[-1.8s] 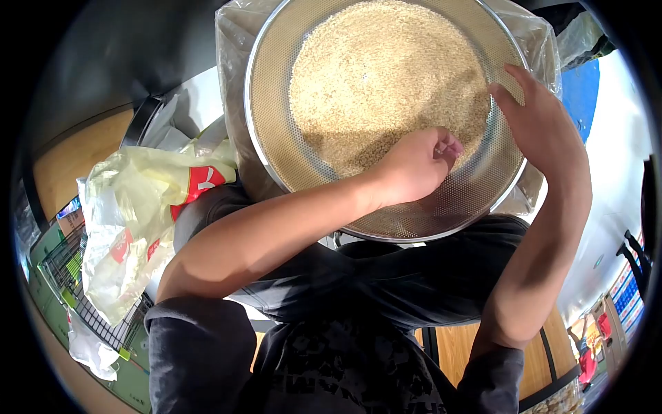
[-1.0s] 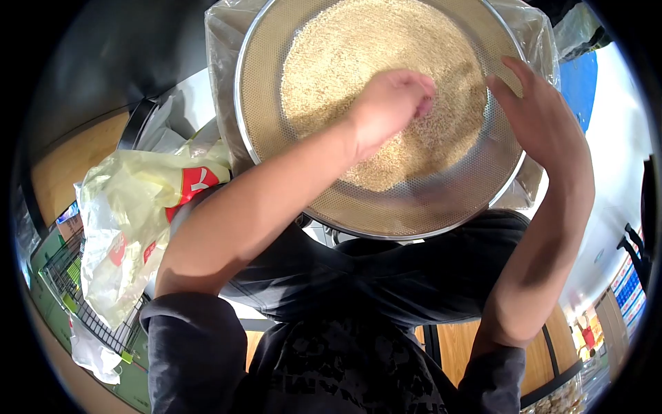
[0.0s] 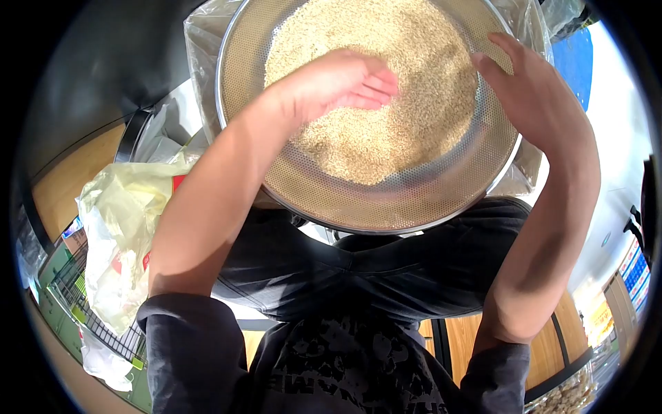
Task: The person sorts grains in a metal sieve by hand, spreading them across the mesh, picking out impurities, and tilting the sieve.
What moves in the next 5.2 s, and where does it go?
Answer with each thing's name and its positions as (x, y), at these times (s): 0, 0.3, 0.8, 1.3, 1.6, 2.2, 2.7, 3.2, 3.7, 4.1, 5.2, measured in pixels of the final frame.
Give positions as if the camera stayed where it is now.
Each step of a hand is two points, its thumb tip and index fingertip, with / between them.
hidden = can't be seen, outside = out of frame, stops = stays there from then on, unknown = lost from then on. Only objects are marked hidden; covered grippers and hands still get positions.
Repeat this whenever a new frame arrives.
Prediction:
round metal sieve with grains: (370, 83) (371, 83) (372, 83) (372, 84) (369, 84) (356, 85) (345, 87) (343, 87) (344, 86) (337, 89) (333, 94)
left hand: (388, 63)/(394, 84) (347, 21)/(361, 37) (315, 7)/(328, 13) (320, 78)/(314, 83) (343, 134)/(344, 94) (333, 208)/(334, 141) (332, 214)/(333, 147) (332, 212)/(333, 146) (332, 213)/(336, 147) (317, 200)/(338, 143) (324, 204)/(337, 143)
right hand: (479, 56)/(502, 37) (478, 56)/(500, 38) (477, 57)/(500, 40) (480, 57)/(501, 37) (478, 54)/(497, 37) (457, 46)/(472, 25) (356, 72)/(356, 58) (358, 75)/(356, 61) (361, 59)/(360, 57) (354, 57)/(357, 54) (354, 58)/(357, 55)

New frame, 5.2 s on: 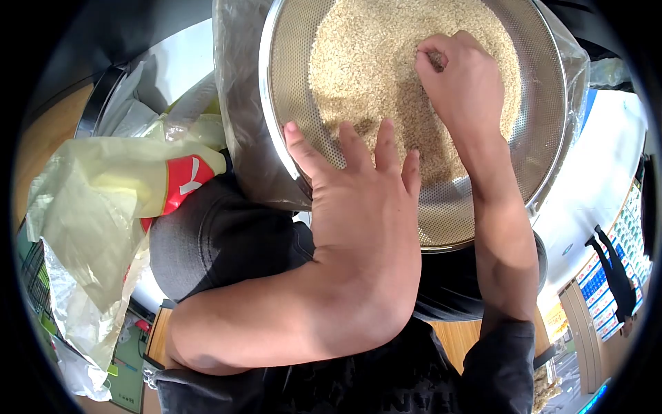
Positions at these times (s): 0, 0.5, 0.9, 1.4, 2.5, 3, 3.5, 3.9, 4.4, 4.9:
round metal sieve with grains: (413, 91) (414, 86) (425, 91) (436, 95) (418, 91) (417, 91) (417, 92) (420, 91) (430, 91) (419, 87)
left hand: (380, 217)/(403, 148) (379, 214)/(402, 145) (380, 223)/(404, 150) (388, 233)/(410, 150) (377, 213)/(404, 146) (379, 212)/(405, 146) (375, 212)/(404, 146) (378, 224)/(404, 148) (378, 222)/(407, 149) (367, 227)/(404, 144)
right hand: (426, 54)/(427, 51) (459, 54)/(463, 58) (555, 96)/(552, 96) (582, 104)/(577, 96) (450, 70)/(447, 64) (446, 72)/(446, 64) (448, 71)/(450, 66) (510, 69)/(506, 70) (580, 86)/(573, 79) (454, 65)/(449, 53)

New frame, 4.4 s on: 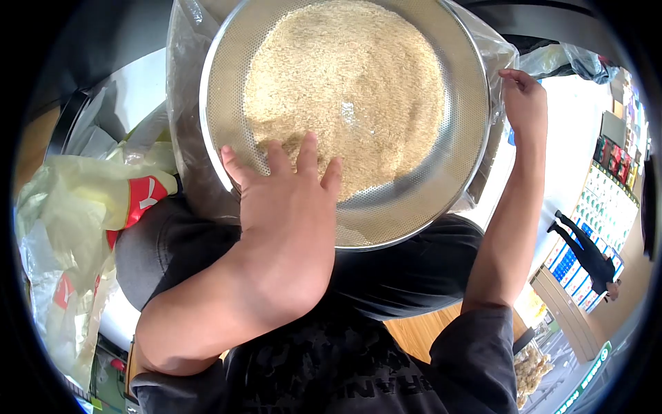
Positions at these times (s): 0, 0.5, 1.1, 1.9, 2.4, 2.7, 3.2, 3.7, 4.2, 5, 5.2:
round metal sieve with grains: (345, 106) (335, 103) (330, 109) stops
left hand: (309, 225)/(329, 158) (299, 231)/(326, 155) (300, 222)/(328, 154) (301, 238)/(327, 154) (299, 247)/(331, 147) (304, 245)/(332, 149) (296, 247)/(334, 149) (301, 249)/(335, 151) (300, 246)/(335, 155) (319, 240)/(334, 152) (315, 250)/(333, 152)
right hand: (506, 79)/(500, 73) (368, 80)/(365, 69) (340, 85)/(338, 81) (342, 84)/(342, 82) (359, 82)/(359, 80) (341, 85)/(342, 82) (344, 85)/(343, 87) (342, 84)/(346, 85) (345, 80)/(346, 84) (340, 84)/(348, 86) (348, 83)/(356, 88)

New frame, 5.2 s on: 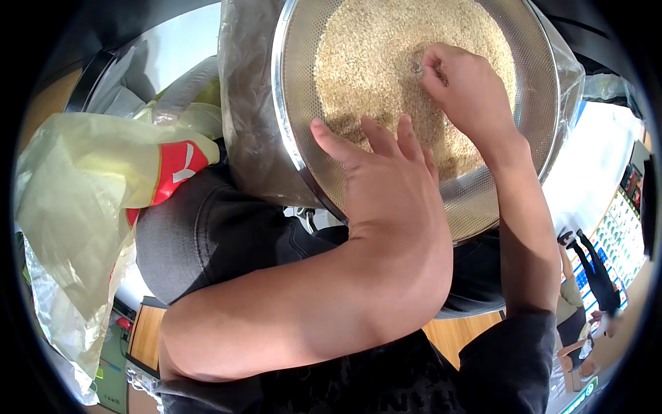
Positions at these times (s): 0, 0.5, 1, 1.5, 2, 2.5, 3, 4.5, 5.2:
round metal sieve with grains: (415, 88) (416, 90) (418, 88) (418, 88) (419, 86) (437, 90) (437, 93) (433, 88) (443, 103)
left hand: (380, 245)/(416, 140) (383, 242)/(419, 142) (363, 248)/(415, 150) (367, 250)/(417, 150) (365, 249)/(420, 143) (392, 222)/(424, 148) (387, 217)/(429, 147) (402, 212)/(431, 149) (303, 27)/(280, 4)
right hand: (432, 67)/(438, 73) (428, 69)/(433, 73) (428, 69)/(433, 75) (425, 69)/(435, 73) (452, 53)/(463, 61) (569, 100)/(564, 105) (542, 86)/(530, 78) (516, 51)/(491, 43) (543, 112)/(537, 119)

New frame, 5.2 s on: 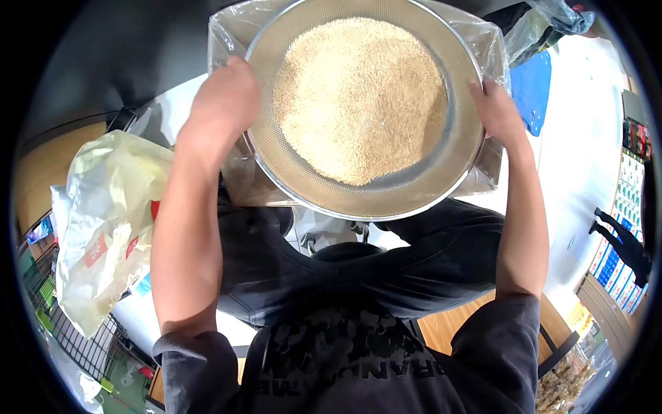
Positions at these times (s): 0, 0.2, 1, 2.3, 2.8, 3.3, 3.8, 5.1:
round metal sieve with grains: (364, 106) (368, 106) (353, 107) (354, 94) (364, 92) (368, 88) (340, 89) (360, 91)
left hand: (253, 82)/(240, 70) (239, 72)/(229, 73) (198, 61)/(194, 69) (187, 64)/(180, 75) (185, 64)/(178, 76) (188, 64)/(183, 69) (187, 59)/(178, 67) (219, 61)/(206, 66)
right hand: (467, 81)/(473, 93) (480, 77)/(485, 92) (496, 78)/(496, 96) (511, 74)/(517, 109) (516, 76)/(516, 110) (512, 67)/(508, 94) (501, 65)/(497, 90) (493, 69)/(499, 94)

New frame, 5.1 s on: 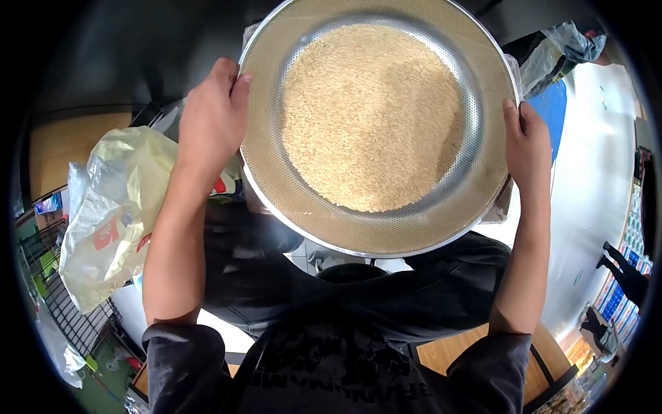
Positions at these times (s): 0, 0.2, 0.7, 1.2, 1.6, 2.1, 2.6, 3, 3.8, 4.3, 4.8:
round metal sieve with grains: (378, 117) (379, 118) (377, 120) (383, 121) (383, 123) (373, 130) (372, 130) (370, 133) (372, 126) (380, 117) (374, 120)
left hand: (246, 74)/(234, 77) (250, 75)/(237, 76) (264, 93)/(248, 88) (363, 183)/(380, 142) (362, 211)/(390, 177) (349, 214)/(387, 172) (345, 218)/(387, 172) (348, 219)/(388, 171) (348, 223)/(388, 173) (367, 211)/(398, 182) (382, 160)/(398, 117)
right hand: (507, 100)/(512, 125) (501, 103)/(507, 125) (487, 113)/(494, 126) (488, 108)/(501, 96) (450, 134)/(449, 130) (453, 137)/(450, 135) (454, 137)/(454, 137) (449, 143)/(449, 139) (464, 124)/(463, 129) (525, 107)/(516, 110) (448, 71)/(447, 59)

